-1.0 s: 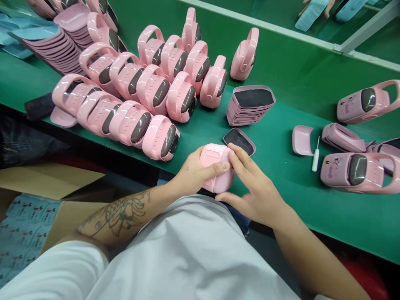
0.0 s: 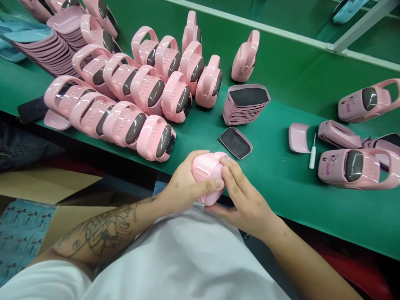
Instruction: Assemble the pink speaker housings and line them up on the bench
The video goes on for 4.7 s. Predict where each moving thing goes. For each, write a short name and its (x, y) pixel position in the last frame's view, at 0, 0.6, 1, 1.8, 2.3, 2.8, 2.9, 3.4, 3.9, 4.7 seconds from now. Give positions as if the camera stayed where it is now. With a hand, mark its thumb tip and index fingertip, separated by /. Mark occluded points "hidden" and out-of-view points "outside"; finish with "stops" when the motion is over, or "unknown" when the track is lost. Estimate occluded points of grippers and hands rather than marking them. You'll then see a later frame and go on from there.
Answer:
pink speaker housing with handle: (209, 176) (206, 167) (230, 168) (236, 171) (227, 166) (222, 169) (225, 171) (229, 175) stops
left hand: (225, 182)/(211, 154) (202, 174)/(202, 144) (232, 182)/(219, 144) (227, 184)/(227, 147) (213, 174)/(223, 152) (220, 186)/(221, 149) (221, 185)/(223, 149) (222, 187)/(233, 158) (231, 195)/(230, 153) (233, 197)/(229, 153)
right hand: (207, 205)/(222, 169) (219, 197)/(236, 157) (244, 182)/(238, 152) (242, 193)/(241, 154) (241, 189)/(240, 152) (227, 189)/(250, 156) (226, 189)/(242, 160) (220, 194)/(241, 181) (221, 192)/(243, 189) (226, 192)/(244, 192)

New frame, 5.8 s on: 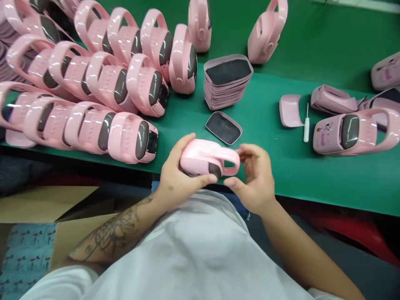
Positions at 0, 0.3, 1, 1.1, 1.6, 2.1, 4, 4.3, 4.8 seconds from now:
pink speaker housing with handle: (208, 160) (211, 146) (205, 156) (204, 154) (203, 148) (249, 123) outside stops
pink speaker housing with handle: (267, 33) (267, 33) (267, 33) (267, 33) (267, 33) (267, 33) hidden (222, 161) (200, 163)
pink speaker housing with handle: (200, 25) (200, 25) (200, 25) (200, 25) (200, 25) (200, 25) outside (168, 101) (166, 97)
left hand: (217, 177)/(195, 136) (188, 141)/(202, 139) (218, 181)/(193, 139) (217, 178)/(193, 139) (162, 130)/(189, 123) (166, 116)/(229, 105) outside (167, 79)/(185, 69) (193, 158)/(187, 97)
right hand: (220, 184)/(236, 154) (214, 179)/(222, 139) (210, 179)/(221, 143) (209, 177)/(220, 141) (219, 172)/(223, 138) (301, 166)/(262, 103) unknown

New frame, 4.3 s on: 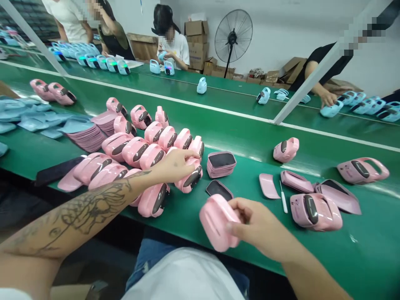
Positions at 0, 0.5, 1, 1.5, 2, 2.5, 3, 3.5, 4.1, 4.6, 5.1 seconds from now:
pink speaker housing with handle: (219, 222) (204, 221) (200, 218) (205, 221) (203, 228) (207, 220) (205, 220) (204, 217) (205, 215) (203, 223) (206, 208)
pink speaker cover with black lining: (219, 190) (219, 192) (229, 194) (219, 214) (212, 231) (214, 222) (212, 223) (211, 221) (212, 219) (209, 226) (212, 214)
left hand: (192, 166)/(202, 160) (200, 216)/(203, 181) (202, 216)/(197, 197) (196, 195)/(224, 216) (197, 199)/(218, 213) (214, 224)/(215, 204) (215, 227)/(214, 200) (215, 223)/(212, 199) (217, 213)/(214, 202) (217, 226)/(210, 205) (211, 231)/(206, 185)
right hand: (224, 224)/(223, 216) (225, 199)/(224, 196) (237, 192)/(238, 197) (222, 230)/(227, 226) (204, 276)/(213, 221) (206, 255)/(217, 213) (207, 251)/(217, 206) (207, 244)/(215, 204) (204, 246)/(216, 198) (202, 257)/(213, 209) (227, 225)/(230, 192)

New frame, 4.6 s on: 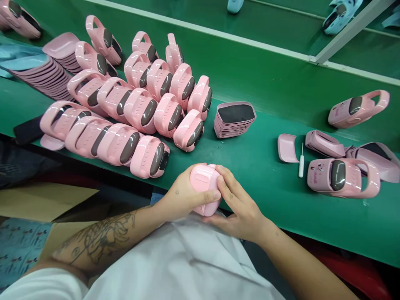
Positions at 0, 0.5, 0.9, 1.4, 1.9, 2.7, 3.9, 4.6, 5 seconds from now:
pink speaker housing with handle: (205, 189) (210, 173) (212, 173) (210, 183) (213, 184) (220, 188) (232, 184) (231, 182) (237, 177)
pink speaker cover with black lining: (212, 194) (217, 181) (207, 183) (202, 195) (205, 196) (214, 200) (236, 198) (234, 195) (242, 188)
left hand: (223, 194)/(213, 169) (216, 202)/(211, 146) (220, 203)/(207, 156) (212, 209)/(210, 167) (216, 212)/(213, 169) (220, 213)/(222, 172) (232, 206)/(236, 172) (231, 206)/(234, 168) (238, 196)/(237, 162)
right hand: (204, 219)/(220, 177) (237, 195)/(242, 155) (218, 191)/(231, 158) (209, 202)/(225, 182) (211, 200)/(229, 186) (217, 199)/(235, 185) (232, 200)/(235, 169) (234, 202)/(242, 165) (244, 192)/(245, 162)

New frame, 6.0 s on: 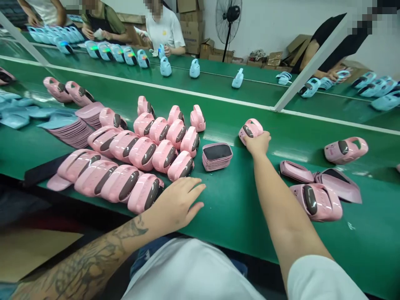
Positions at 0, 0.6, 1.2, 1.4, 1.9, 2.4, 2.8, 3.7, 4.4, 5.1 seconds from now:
pink speaker housing with handle: (251, 132) (261, 132) stops
pink speaker housing with handle: (198, 118) (198, 118) (198, 118) (198, 118) (198, 118) (212, 119) (219, 111) (209, 234) (195, 216) (195, 213)
pink speaker cover with black lining: (244, 136) (255, 137) stops
pink speaker cover with black lining: (217, 152) (217, 152) (216, 153) (216, 151) (248, 147) (261, 154) (270, 154) (244, 209) (207, 216) (204, 218)
left hand: (199, 202)/(206, 189) (188, 168)/(193, 157) (204, 159)/(211, 151) (205, 159)/(214, 143) (232, 155)/(246, 130) (208, 130)/(214, 109) (220, 120)/(218, 99) (195, 204)/(211, 212) (199, 201)/(208, 210) (205, 215)/(204, 193)
right hand: (242, 137)/(259, 132) (245, 151)/(243, 149) (228, 147)/(224, 146) (229, 144)/(226, 145) (273, 135)/(244, 135) (279, 150)/(258, 141) (294, 151)/(263, 140) (272, 216)/(240, 191) (199, 252)/(212, 192) (196, 250)/(209, 201)

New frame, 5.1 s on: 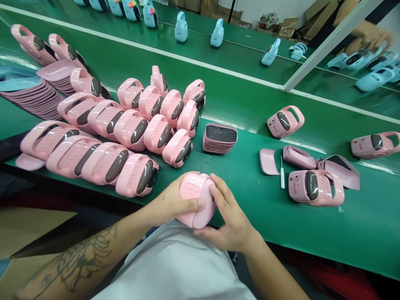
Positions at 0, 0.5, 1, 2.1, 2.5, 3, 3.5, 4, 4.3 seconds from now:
pink speaker housing with handle: (196, 199) (197, 199) (196, 201) (192, 196) (192, 196) (190, 189) (192, 192) (189, 205) (189, 209)
pink speaker cover with black lining: (205, 204) (205, 205) (204, 206) (195, 206) (196, 206) (187, 195) (200, 197) (196, 212) (197, 217)
left hand: (207, 202)/(204, 177) (207, 204)/(206, 178) (208, 207)/(212, 180) (180, 227)/(196, 169) (181, 231)/(195, 170) (175, 201)/(198, 168) (196, 199)/(203, 171) (196, 213)/(200, 179) (197, 218)/(199, 182)
right hand: (195, 234)/(212, 186) (197, 227)/(211, 187) (194, 233)/(211, 188) (208, 212)/(208, 204) (209, 205)/(208, 201) (206, 207)/(206, 203) (195, 227)/(207, 181) (191, 235)/(200, 194) (193, 240)/(200, 199)

